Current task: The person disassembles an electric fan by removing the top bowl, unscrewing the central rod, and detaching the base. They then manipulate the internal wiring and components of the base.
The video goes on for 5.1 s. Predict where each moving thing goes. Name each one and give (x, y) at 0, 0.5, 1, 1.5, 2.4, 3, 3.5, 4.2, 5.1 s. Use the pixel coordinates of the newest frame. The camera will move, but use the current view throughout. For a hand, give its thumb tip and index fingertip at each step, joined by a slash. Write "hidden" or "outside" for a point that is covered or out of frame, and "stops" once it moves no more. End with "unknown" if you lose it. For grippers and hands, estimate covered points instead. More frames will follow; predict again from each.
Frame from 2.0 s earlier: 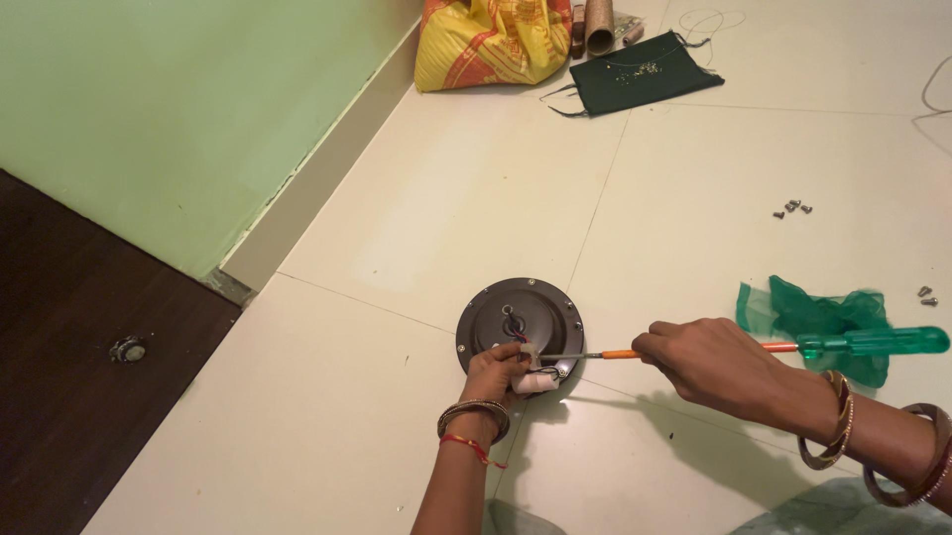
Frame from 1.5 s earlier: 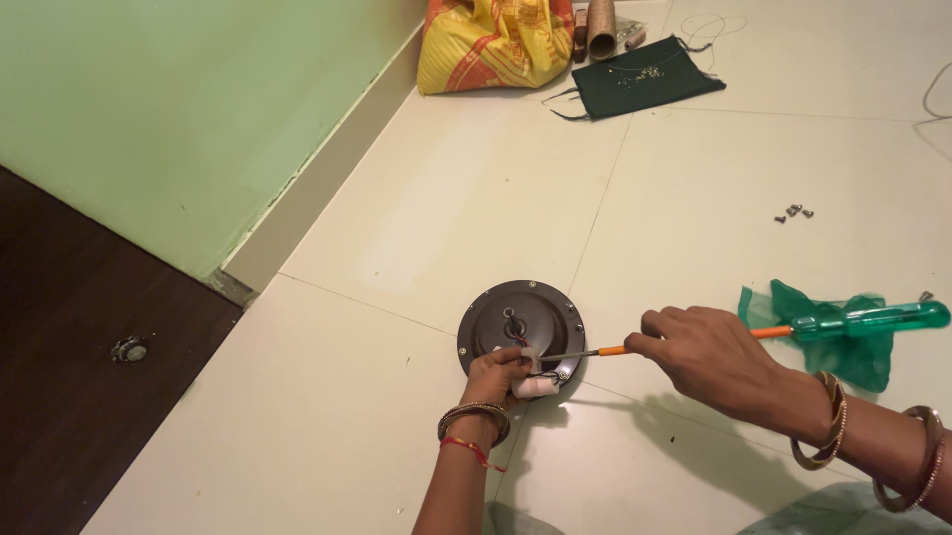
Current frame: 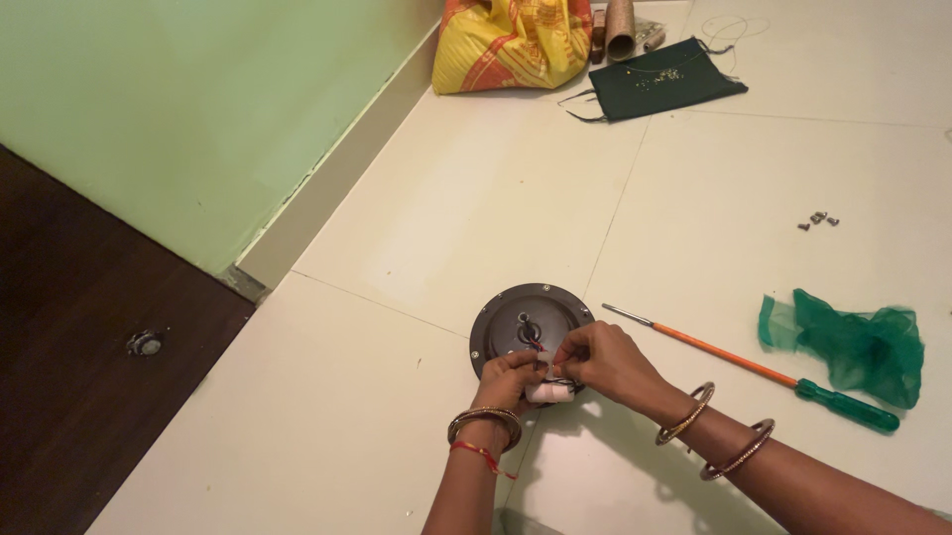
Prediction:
small metal screw: hidden hidden hidden hidden hidden hidden hidden (870, 315) (848, 242)
left hand: (540, 377)/(543, 357) (538, 376)/(540, 355) (538, 375)/(540, 356) (537, 375)/(539, 356) (535, 380)/(540, 359) (534, 383)/(540, 362) (536, 379)/(540, 361) (586, 323)/(569, 299) (773, 255)/(779, 249)
right hand: (560, 369)/(561, 368) (561, 365)/(564, 367) (562, 370)/(564, 371) (563, 368)/(568, 376) (552, 377)/(562, 376) (566, 378)/(566, 377) (592, 369)/(601, 378) (887, 319)/(878, 329) (861, 244)/(859, 249)

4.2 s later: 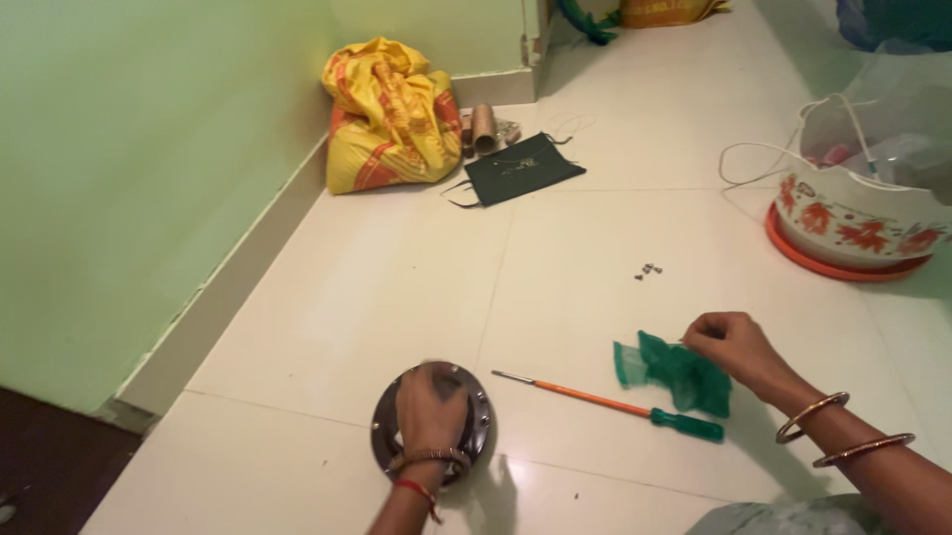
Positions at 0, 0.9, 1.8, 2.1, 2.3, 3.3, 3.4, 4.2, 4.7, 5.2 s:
round dark fan motor: (433, 425) (433, 412) (433, 412) (433, 412) (425, 412) (425, 406) stops
white cylindrical capacitor: hidden hidden (399, 451) (399, 451) (389, 440) (436, 437) (436, 430) (406, 397) (404, 411) (409, 416)
small metal screw: (681, 340) (665, 282) (644, 274) stops
left hand: (462, 389)/(446, 370) (612, 302)/(615, 296) (465, 346)/(468, 337) (351, 443)/(356, 434) (370, 451)/(368, 434) (404, 451)/(397, 442) (418, 451)/(399, 426) (391, 404)/(397, 396) (389, 410)/(397, 409) (387, 415)/(397, 411)
right hand: (689, 342)/(689, 350) (672, 283)/(673, 287) (548, 338)/(548, 334) (434, 441)/(433, 435) (420, 452)/(423, 443) (437, 437)/(438, 419) (439, 423)/(441, 407) (405, 436)/(404, 401) (401, 433)/(402, 407) (410, 436)/(417, 418)

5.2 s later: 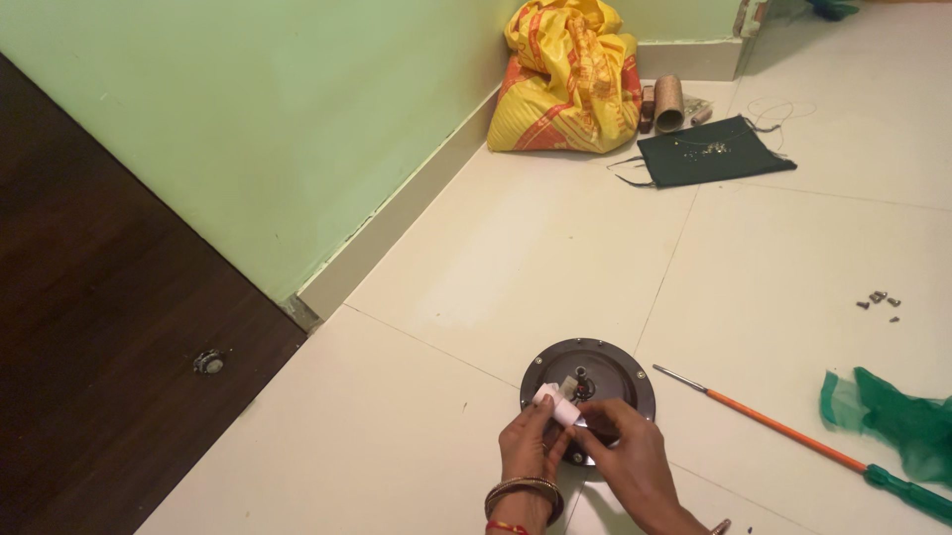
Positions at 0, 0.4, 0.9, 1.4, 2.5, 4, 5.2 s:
white cylindrical capacitor: (558, 404) (555, 400) (544, 395) (551, 368) (544, 367) (550, 361) (553, 361)
left hand: (545, 398)/(553, 396) (549, 398)/(555, 394) (543, 387)/(545, 383) (559, 373)/(555, 364) (555, 374)/(545, 353) stops
right hand: (575, 429)/(582, 411) (571, 422)/(575, 417) (568, 372)/(545, 351) (560, 368)/(555, 355) (542, 357)/(550, 349) (554, 334)/(574, 349) (550, 337)/(569, 352)

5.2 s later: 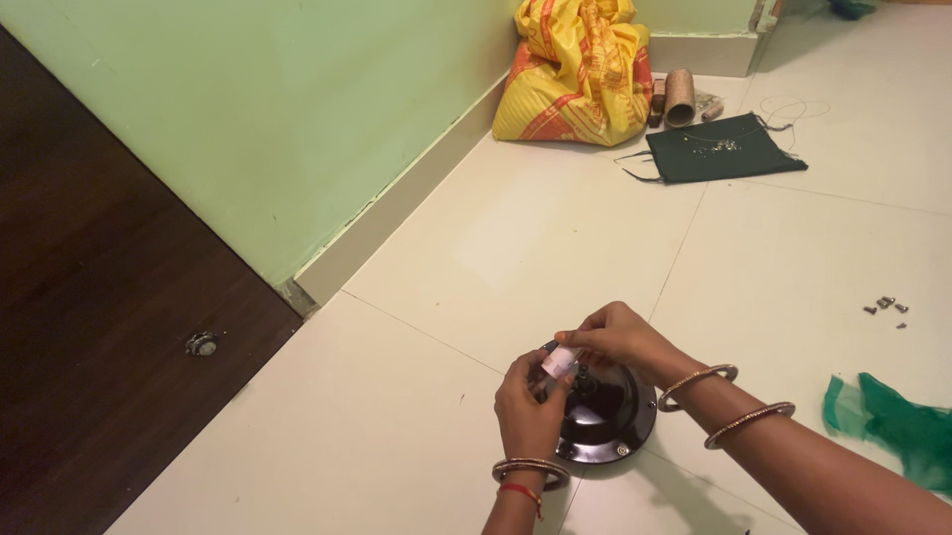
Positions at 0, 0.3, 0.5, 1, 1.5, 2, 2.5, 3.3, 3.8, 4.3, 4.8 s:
white cylindrical capacitor: (559, 361) (559, 362) (560, 361) (562, 368) (561, 366) (579, 350) (572, 352) stops
left hand: (567, 375)/(549, 358) (568, 376)/(548, 357) (566, 377)/(546, 358) (572, 382)/(550, 361) (570, 382)/(545, 356) (580, 366)/(566, 363) (578, 367)/(572, 361) (572, 368)/(565, 360) (568, 371)/(560, 348) (567, 370)/(560, 358) (563, 377)/(547, 353)
right hand: (559, 338)/(577, 353) (562, 344)/(575, 353) (566, 347)/(570, 348) (562, 349)/(585, 367) (566, 341)/(583, 362) (582, 327)/(601, 362) (578, 336)/(589, 357) (580, 357)/(567, 333) (579, 355)/(569, 334) (568, 349)/(555, 333) (577, 356)/(551, 313)

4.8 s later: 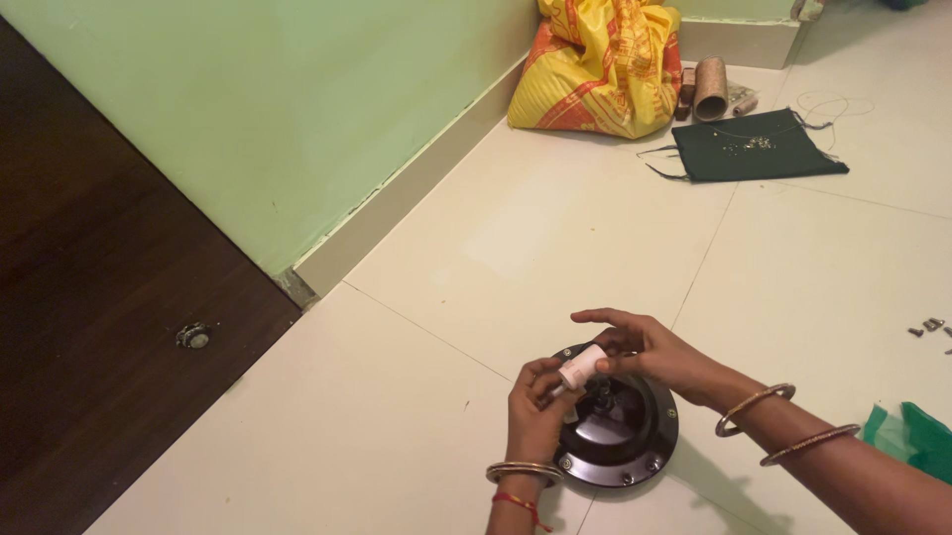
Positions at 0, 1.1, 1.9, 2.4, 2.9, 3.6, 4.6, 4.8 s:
white cylindrical capacitor: (583, 367) (574, 365) (588, 377) (663, 394) (682, 430) (682, 430) (652, 448) (654, 447)
left hand: (578, 391)/(562, 363) (583, 391)/(556, 368) (567, 380)/(567, 367) (638, 406)/(636, 395) (657, 427)/(661, 418) (667, 410)/(653, 395) (656, 472)/(639, 440) (652, 473)/(636, 441)
right hand: (597, 372)/(570, 322) (595, 364)/(592, 355) (597, 409)/(584, 381) (656, 425)/(645, 396) (677, 432)/(667, 435) (682, 420)/(682, 440) (662, 439)/(651, 443) (667, 451)/(653, 429)

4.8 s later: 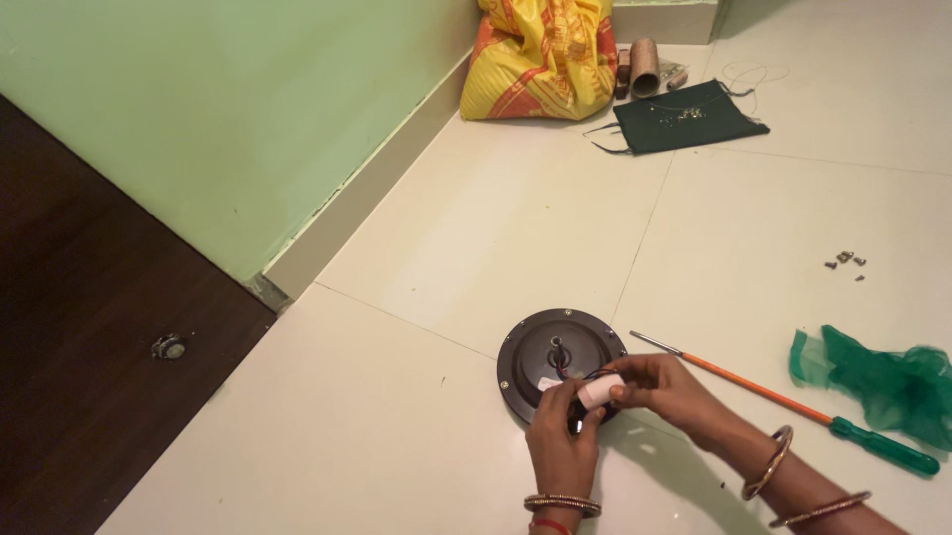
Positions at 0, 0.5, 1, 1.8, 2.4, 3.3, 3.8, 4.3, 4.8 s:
white cylindrical capacitor: (601, 391) (596, 381) (598, 383) (592, 372) (595, 372) (599, 369) (578, 355) (569, 375) (558, 367)
left hand: (599, 412)/(583, 386) (594, 402)/(576, 375) (597, 405)/(579, 379) (598, 394)/(576, 366) (587, 389)/(572, 358) (590, 397)/(575, 385) (594, 363)/(582, 340) (569, 371)/(560, 359) (566, 373)/(563, 358)
right hand: (613, 394)/(602, 377) (611, 374)/(604, 366) (601, 375)/(604, 382) (596, 372)/(595, 368) (598, 353)/(605, 380) (605, 373)/(599, 362) (596, 361)/(593, 337) (587, 393)/(578, 360) (600, 382)/(588, 362)

